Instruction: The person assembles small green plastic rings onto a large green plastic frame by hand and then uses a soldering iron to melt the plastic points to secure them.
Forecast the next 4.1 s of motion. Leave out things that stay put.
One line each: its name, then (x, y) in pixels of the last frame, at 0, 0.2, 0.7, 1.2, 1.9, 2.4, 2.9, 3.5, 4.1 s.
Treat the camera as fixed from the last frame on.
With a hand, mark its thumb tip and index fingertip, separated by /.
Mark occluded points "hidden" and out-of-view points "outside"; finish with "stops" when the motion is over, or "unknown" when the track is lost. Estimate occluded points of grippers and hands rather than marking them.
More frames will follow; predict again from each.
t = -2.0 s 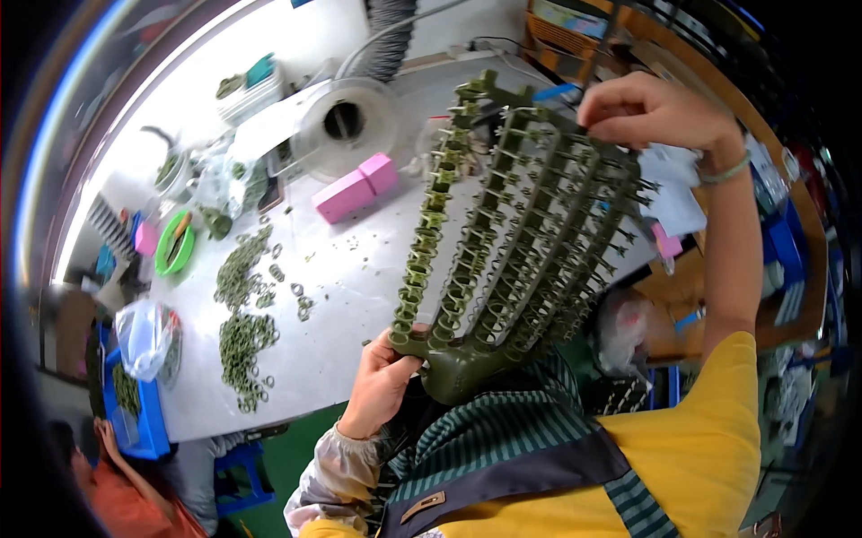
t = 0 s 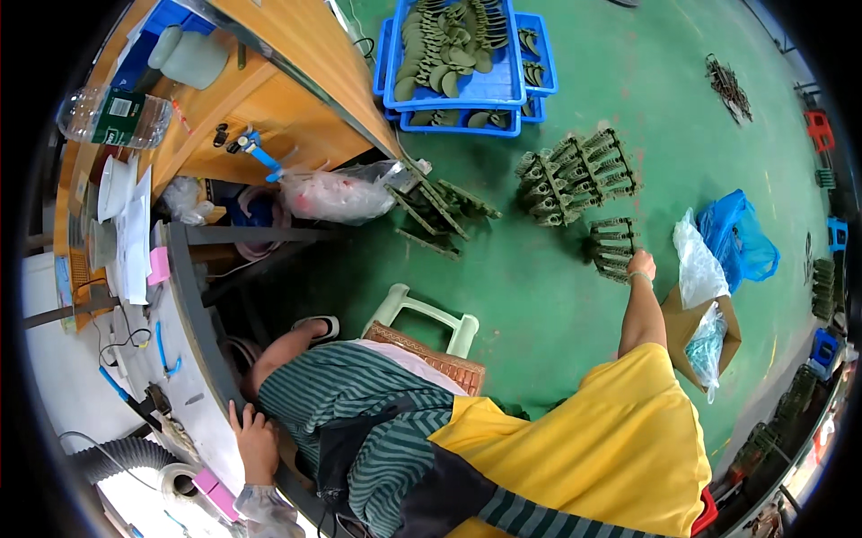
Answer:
left hand: (271, 427)/(269, 426) (266, 427)/(264, 428) (270, 427)/(268, 428) (287, 427)/(281, 421) outside (491, 462)/(494, 459) (518, 409)/(517, 406) (573, 436)/(579, 433) outside
right hand: (635, 260)/(634, 260) (631, 260)/(633, 259) (628, 235)/(636, 232) (306, 318)/(295, 313) (150, 529)/outside outside (334, 532)/outside outside (314, 242)/(330, 235)

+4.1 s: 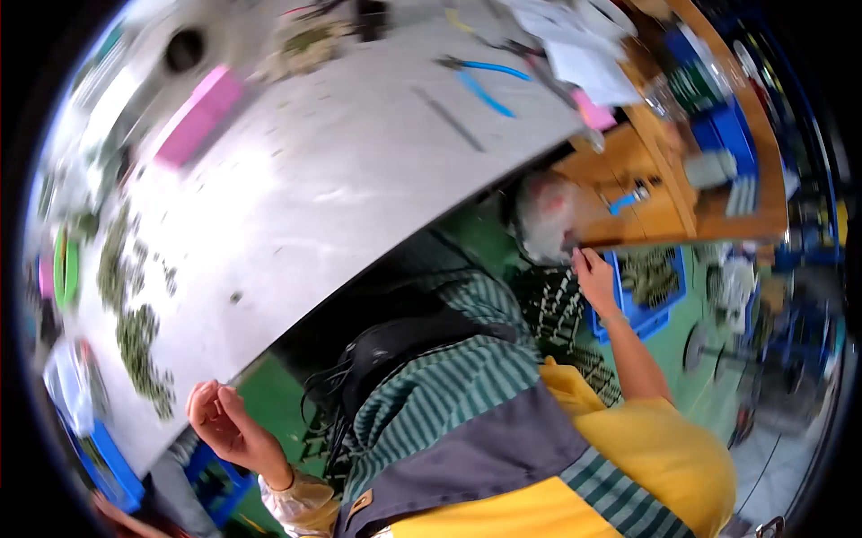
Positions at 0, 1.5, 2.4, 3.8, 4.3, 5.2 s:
bare green slotted plastic frame: hidden (687, 294) (157, 76) (194, 69) (107, 69) (102, 71)
left hand: (225, 397)/(211, 389) (563, 286)/(607, 212) (137, 118)/(146, 97) (218, 176)/(193, 175) unknown
right hand: (575, 256)/(577, 265) (717, 314)/(725, 293) outside unknown

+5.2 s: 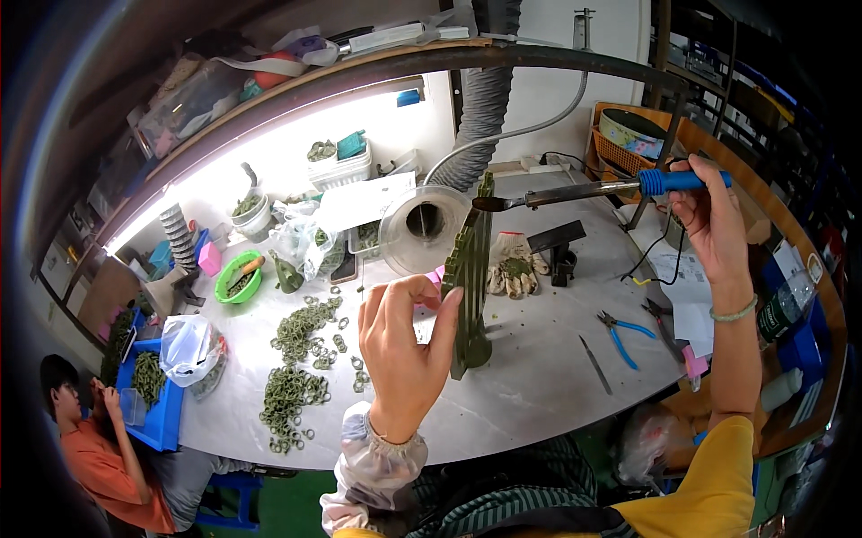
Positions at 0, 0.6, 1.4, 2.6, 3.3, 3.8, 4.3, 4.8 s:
bare green slotted plastic frame: (470, 276) (471, 270) (464, 267) (464, 264) (461, 259) stops
blue-handled soldering iron: (606, 188) (613, 220) (572, 273) (533, 348) (530, 339) (523, 345) (528, 353) (526, 344)
left hand: (449, 295)/(430, 295) (438, 254)/(424, 248) (444, 220)/(429, 218) (431, 204)/(418, 204) (417, 204)/(404, 208) (414, 209)/(403, 215) (414, 208)/(402, 211) (418, 206)/(403, 208)
right hand: (701, 161)/(680, 165) (694, 213)/(672, 215) (614, 296)/(606, 289) (567, 388)/(563, 376) (552, 379)/(550, 364) (546, 385)/(541, 372) (549, 391)/(545, 378) (558, 391)/(555, 378)

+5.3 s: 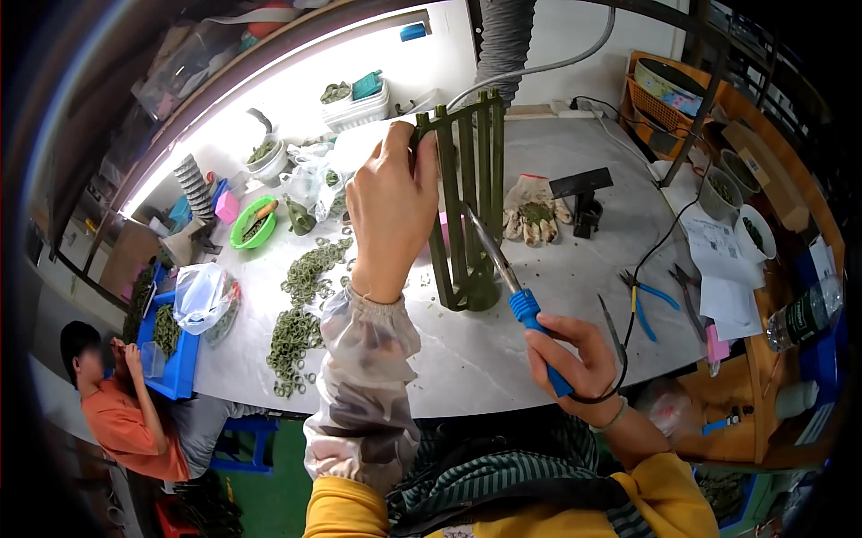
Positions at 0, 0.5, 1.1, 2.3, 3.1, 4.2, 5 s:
bare green slotted plastic frame: (466, 202) (445, 199) (459, 200) (468, 202) (455, 194) (460, 207) (392, 274)
blue-handled soldering iron: (515, 291) (516, 336) (495, 343) (517, 335) (505, 364) (536, 329) (599, 304)
left hand: (429, 138)/(412, 141) (374, 152)/(363, 154) (350, 174)/(352, 174) (355, 183)/(355, 183) (384, 130)/(376, 135) (400, 230)/(411, 225) (334, 283)/(353, 293)
right hand: (537, 350)/(528, 335) (540, 388)/(534, 377) (510, 399)/(510, 386) (527, 389)/(527, 375) (523, 418)/(516, 403) (548, 369)/(547, 358) (622, 342)/(618, 332)

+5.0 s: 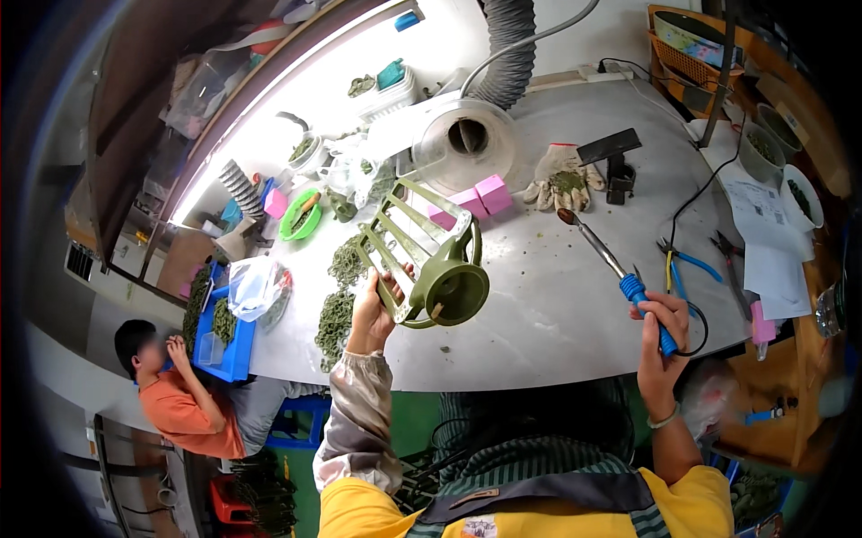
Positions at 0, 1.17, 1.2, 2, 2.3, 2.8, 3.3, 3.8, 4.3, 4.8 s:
bare green slotted plastic frame: (420, 253) (521, 295) stops
blue-handled soldering iron: (621, 274) (640, 190) (641, 188) (641, 190) (637, 195) (625, 185) (630, 202) (532, 295) (522, 312) (547, 299)
handful of small green pegs: hidden hidden hidden hidden (404, 204) (413, 247) (404, 246) stops
small green plastic peg: hidden hidden hidden hidden hidden hidden (434, 272) (450, 307) (470, 305) (462, 302)
left hand: (369, 266)/(386, 274) (405, 225)/(407, 223) (404, 214)/(406, 212) (433, 158)/(431, 155) (411, 202)/(412, 197) (415, 249)/(415, 240) (434, 276)/(432, 272) (450, 311)/(449, 305) (472, 309)/(470, 305) (449, 334)/(449, 323)
right hand: (647, 316)/(642, 305) (689, 198)/(680, 197) (689, 197)/(680, 196) (690, 193)/(680, 190) (681, 197)/(672, 194) (676, 190)/(664, 185) (691, 211)/(676, 209) (570, 312)/(566, 294) (562, 333)/(538, 319) (589, 323)/(576, 307)

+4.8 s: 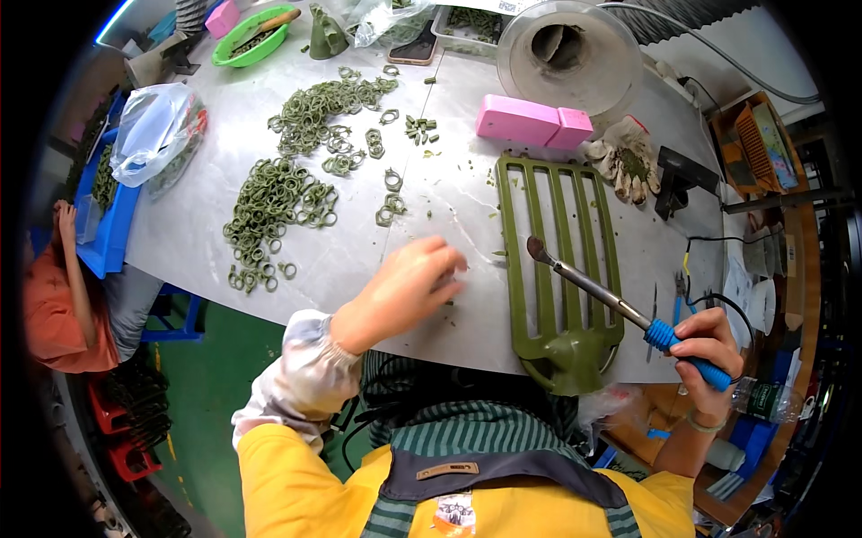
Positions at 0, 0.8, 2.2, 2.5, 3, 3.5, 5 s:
blue-handled soldering iron: (633, 316) (641, 271) (619, 228) (621, 230) (610, 236) (595, 231) (626, 242)
small green plastic peg: hidden hidden hidden (445, 152) (461, 184) (492, 177) hidden
left hand: (454, 284)/(460, 269) (441, 221)/(445, 214) (439, 144)/(445, 131) (446, 159)/(451, 148) (456, 188)/(457, 180) (487, 182)/(488, 175) (490, 191)/(492, 180)
right hand: (673, 369)/(674, 351) (687, 318)/(685, 306) (663, 275)/(661, 259) (665, 278)/(664, 262) (655, 281)/(653, 264) (638, 274)/(633, 257) (666, 289)/(665, 275)

